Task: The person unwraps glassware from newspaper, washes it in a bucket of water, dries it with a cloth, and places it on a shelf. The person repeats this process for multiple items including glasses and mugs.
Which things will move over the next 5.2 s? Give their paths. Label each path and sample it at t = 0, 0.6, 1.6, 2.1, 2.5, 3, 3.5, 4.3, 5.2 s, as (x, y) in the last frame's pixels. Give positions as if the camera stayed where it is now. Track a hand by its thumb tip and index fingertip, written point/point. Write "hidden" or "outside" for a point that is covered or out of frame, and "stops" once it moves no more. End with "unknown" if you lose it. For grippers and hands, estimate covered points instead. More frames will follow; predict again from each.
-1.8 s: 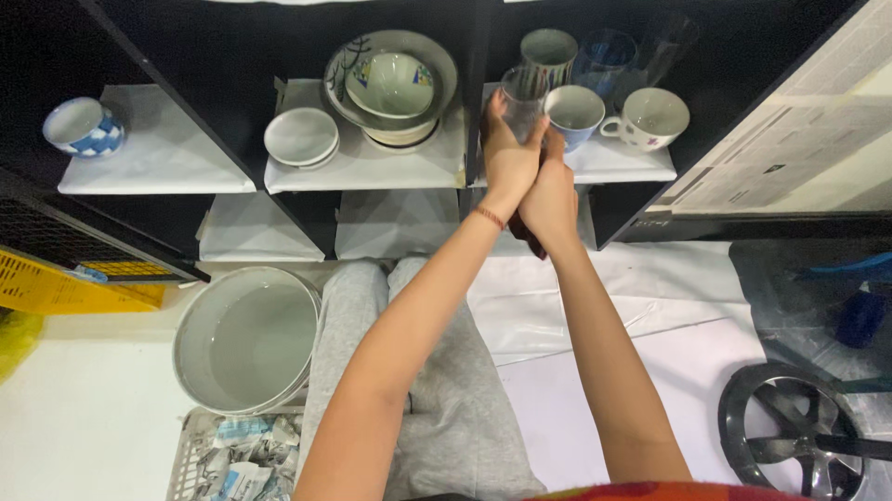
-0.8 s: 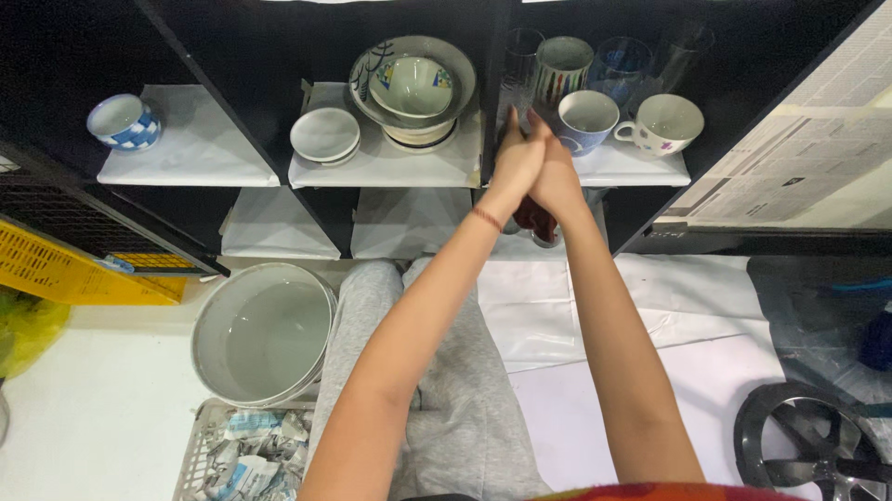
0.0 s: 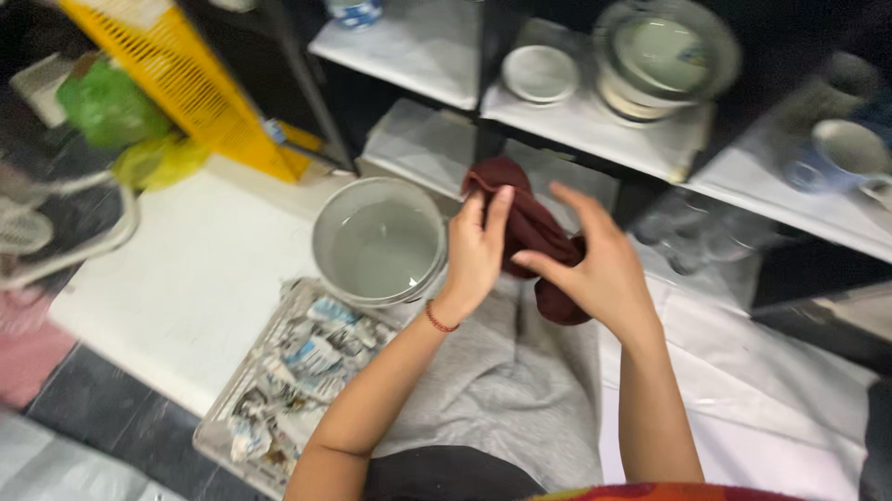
maroon cloth: (530, 230) (432, 53) (336, 158) stops
crumpled newspaper wrapper: hidden hidden (291, 317) (291, 317) (291, 317) (291, 317) (294, 322) (198, 313) (189, 308)
left hand: (505, 191)/(504, 185) (411, 44)/(421, 40) (315, 346)/(308, 352) (342, 416)/(324, 411) (348, 388)/(326, 382) (334, 349)/(301, 343) (341, 332)/(317, 337) (293, 318)/(257, 311) (286, 326)/(266, 307)
right hand: (524, 257)/(557, 193) (387, 107)/(425, 58) (303, 307)/(300, 297) (331, 322)/(326, 315) (334, 334)/(326, 324) (346, 341)/(338, 334) (343, 336)/(336, 332) (274, 317)/(270, 308) (262, 297)/(264, 292)

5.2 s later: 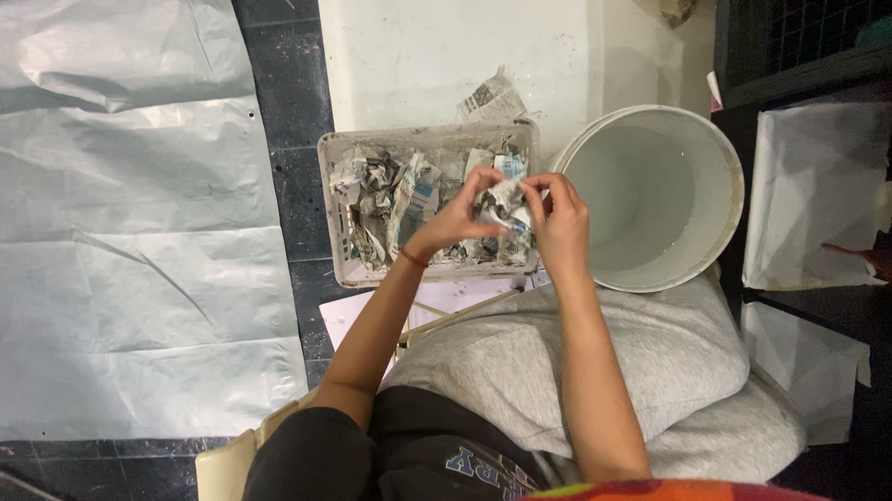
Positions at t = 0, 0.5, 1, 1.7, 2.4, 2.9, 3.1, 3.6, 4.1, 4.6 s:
brown ceramic cup: hidden hidden hidden hidden hidden (472, 200) (488, 190) (491, 192) (489, 197) (589, 178)
crumpled newspaper wrapper: (506, 203) (491, 195) (482, 208) (473, 186) (478, 202) (452, 226) (442, 208) (413, 207) (414, 199) hidden
left hand: (506, 234)/(507, 178) (486, 196)/(496, 168) (469, 178)/(470, 171) (429, 149)/(451, 153) (457, 167)/(480, 176) (456, 197)/(471, 198) (433, 180)/(442, 198) (400, 225)/(413, 201) (448, 200)/(437, 185) (568, 190)/(583, 151)
right hand: (526, 186)/(533, 182) (496, 206)/(523, 180) (546, 181)/(538, 180) (530, 192)/(532, 186) (481, 222)/(481, 205) (480, 219)/(480, 215) (489, 202)/(491, 199) (484, 210)/(491, 204) (480, 217)/(492, 200) (587, 197)/(598, 154)

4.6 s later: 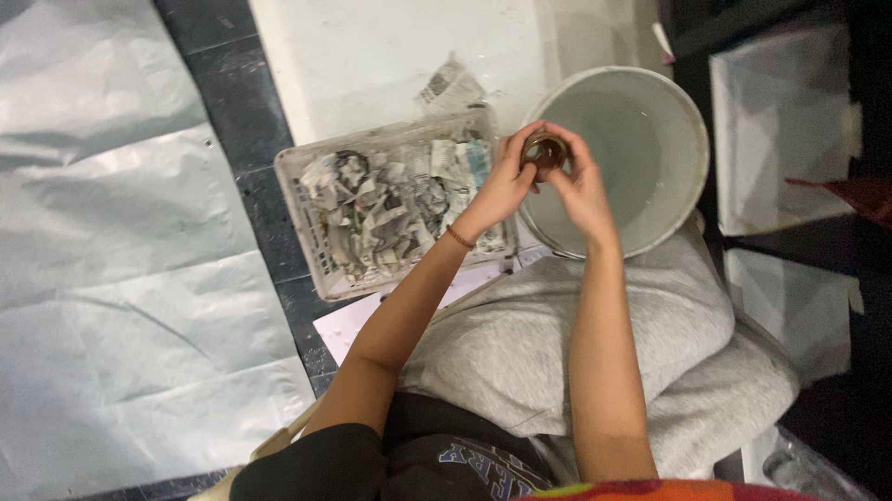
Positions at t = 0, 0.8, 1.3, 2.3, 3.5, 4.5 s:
brown ceramic cup: (545, 153) (559, 204) (560, 190) (567, 184) (577, 183) (548, 183)
left hand: (528, 168)/(536, 127) (549, 198)/(547, 196) (557, 186)/(555, 181) (558, 176)/(557, 172) (593, 163)/(590, 172) (561, 161)/(563, 170)
right hand: (544, 172)/(547, 127) (570, 205)/(572, 202) (569, 191)/(566, 190) (576, 185)/(572, 194) (582, 180)/(583, 177) (563, 184)/(564, 178)

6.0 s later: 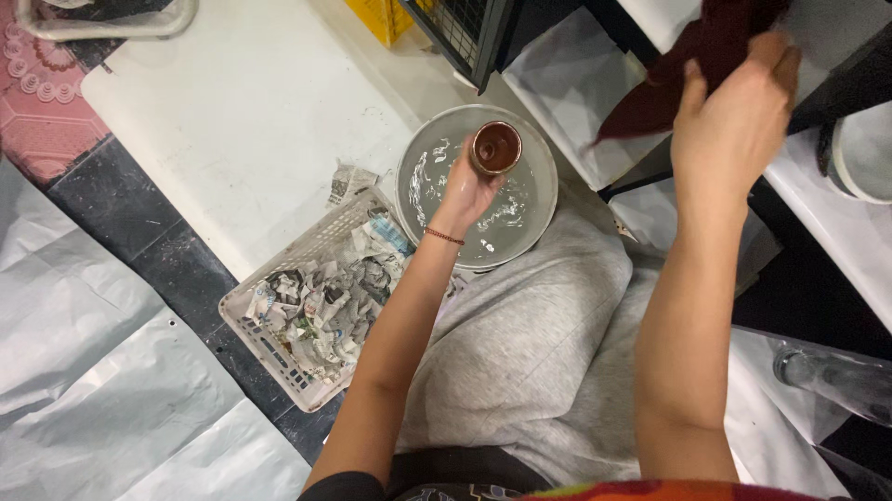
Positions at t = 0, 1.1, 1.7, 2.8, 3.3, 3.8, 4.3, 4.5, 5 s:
maroon cloth: (697, 63) (510, 190) (486, 220) (408, 342) (403, 316) (410, 324) (382, 323) (372, 314) (401, 353)
brown ceramic cup: (493, 150) (411, 213) (391, 229) (384, 310) (376, 315) (410, 291) (425, 329) (408, 313) (383, 335)
left hand: (469, 138)/(491, 135) (422, 182)/(430, 191) (369, 203)/(392, 204) (334, 293)/(361, 287) (325, 293)/(352, 279) (338, 287)/(399, 251) (346, 289)/(370, 293) (329, 264)/(369, 274) (338, 304)/(380, 295)
right hand: (692, 70)/(758, 46) (526, 151)/(483, 150) (522, 241)/(484, 175) (388, 308)/(390, 296) (402, 306)/(387, 276) (423, 303)/(417, 268) (414, 326)/(415, 295) (411, 314)/(407, 288) (404, 324)/(402, 301)

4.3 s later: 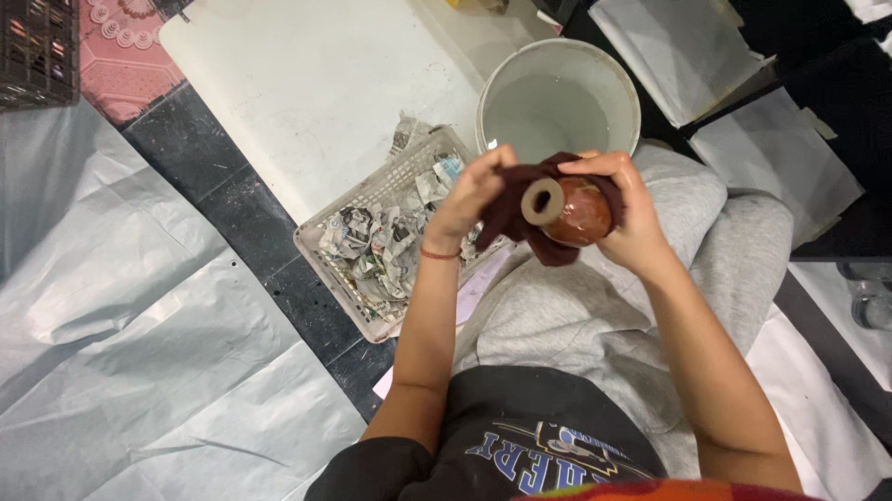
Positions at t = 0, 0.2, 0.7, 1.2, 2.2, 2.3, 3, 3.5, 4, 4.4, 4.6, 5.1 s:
maroon cloth: (523, 212) (512, 205) (547, 232) (555, 208) (554, 221) (554, 225) (575, 223) (591, 217) (577, 242) (578, 243) (581, 230) (655, 224)
brown ceramic cup: (571, 209) (552, 198) (535, 210) (540, 188) (572, 197) (553, 203) (554, 210) (561, 201) (571, 216) (573, 216) (570, 211) (536, 218)
left hand: (501, 169)/(511, 186) (476, 158)/(514, 166) (506, 169)/(533, 175) (516, 140)/(552, 133) (554, 200)/(549, 192) (558, 186)/(535, 181) (521, 181)/(542, 185) (532, 168)/(549, 159) (565, 175)/(577, 188) (564, 185)/(573, 192) (562, 172)/(574, 187) (511, 168)/(542, 189)
right hand: (554, 213)/(571, 169) (552, 202)/(566, 160) (551, 205)/(557, 176) (577, 194)/(573, 162) (577, 205)/(582, 169) (573, 217)/(576, 177) (580, 213)/(590, 174) (598, 206)/(616, 188) (589, 199)/(599, 180) (564, 213)/(591, 178) (583, 217)/(598, 175) (649, 202)/(677, 176)

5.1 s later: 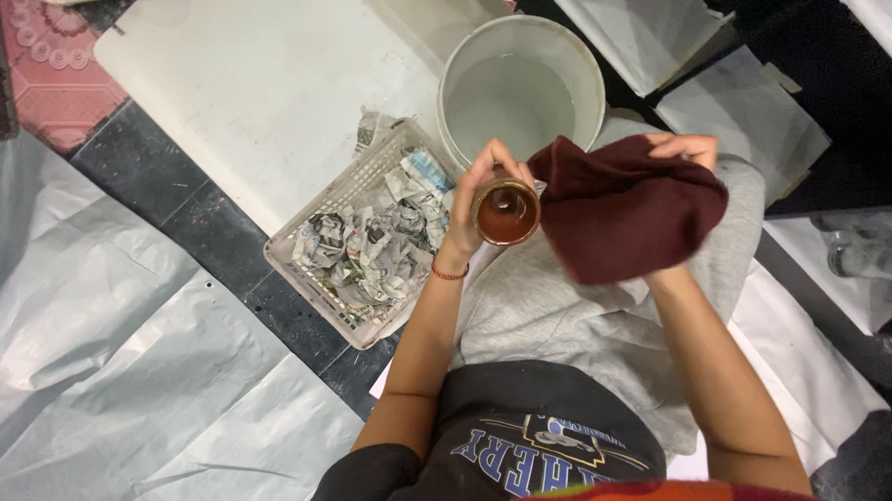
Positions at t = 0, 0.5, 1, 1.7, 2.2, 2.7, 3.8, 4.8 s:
maroon cloth: (627, 206) (627, 235) (629, 196) (850, 320) outside outside (797, 22) outside
brown ceramic cup: (506, 210) (555, 221) (617, 196) outside outside hidden hidden hidden
left hand: (474, 160)/(509, 178) (539, 215)/(556, 160) (664, 234)/(622, 151) outside outside outside outside (464, 129)/(464, 117)
right hand: (619, 183)/(646, 153) (552, 241)/(560, 177) (638, 201)/(669, 177) outside outside outside (884, 37)/outside (530, 135)/(521, 126)

